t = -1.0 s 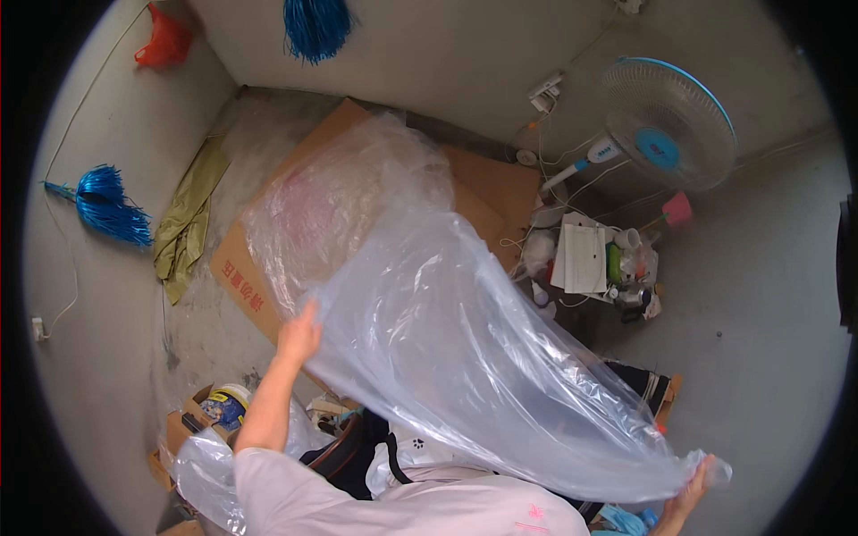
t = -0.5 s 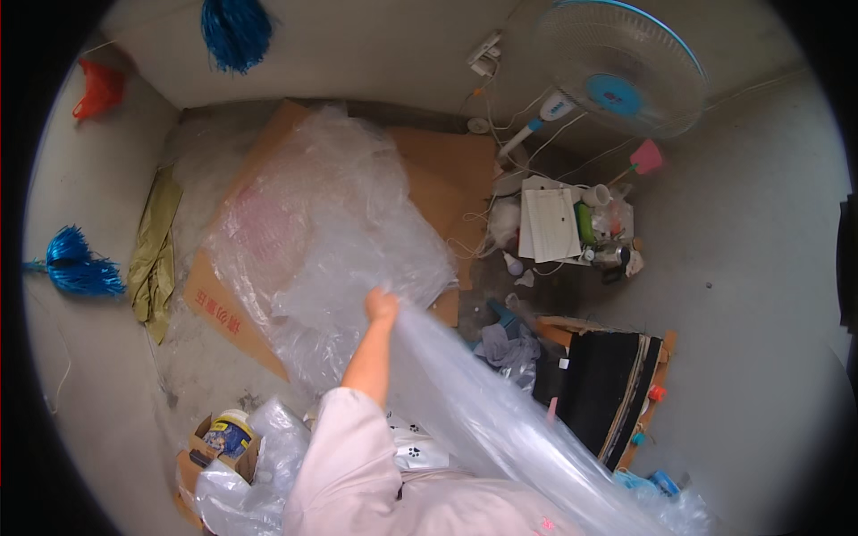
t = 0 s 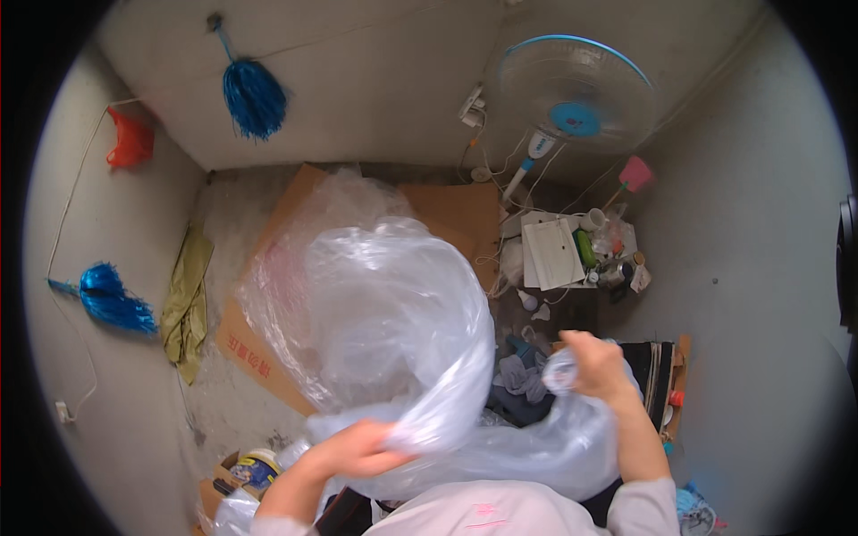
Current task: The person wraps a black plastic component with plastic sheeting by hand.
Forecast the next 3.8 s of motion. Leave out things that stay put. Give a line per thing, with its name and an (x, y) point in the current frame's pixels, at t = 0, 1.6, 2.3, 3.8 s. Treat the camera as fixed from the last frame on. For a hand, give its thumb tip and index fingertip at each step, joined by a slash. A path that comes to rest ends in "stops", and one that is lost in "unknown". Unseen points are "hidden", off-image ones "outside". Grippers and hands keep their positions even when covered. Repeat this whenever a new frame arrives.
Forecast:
clear plastic sheet: (436, 375) (358, 325) hidden hidden
left hand: (409, 461)/(417, 451) (352, 426)/(338, 415) (523, 445)/(537, 428) (624, 459)/(628, 451)
right hand: (563, 368)/(566, 333) (545, 493)/(550, 491) outside (504, 530)/(506, 524)

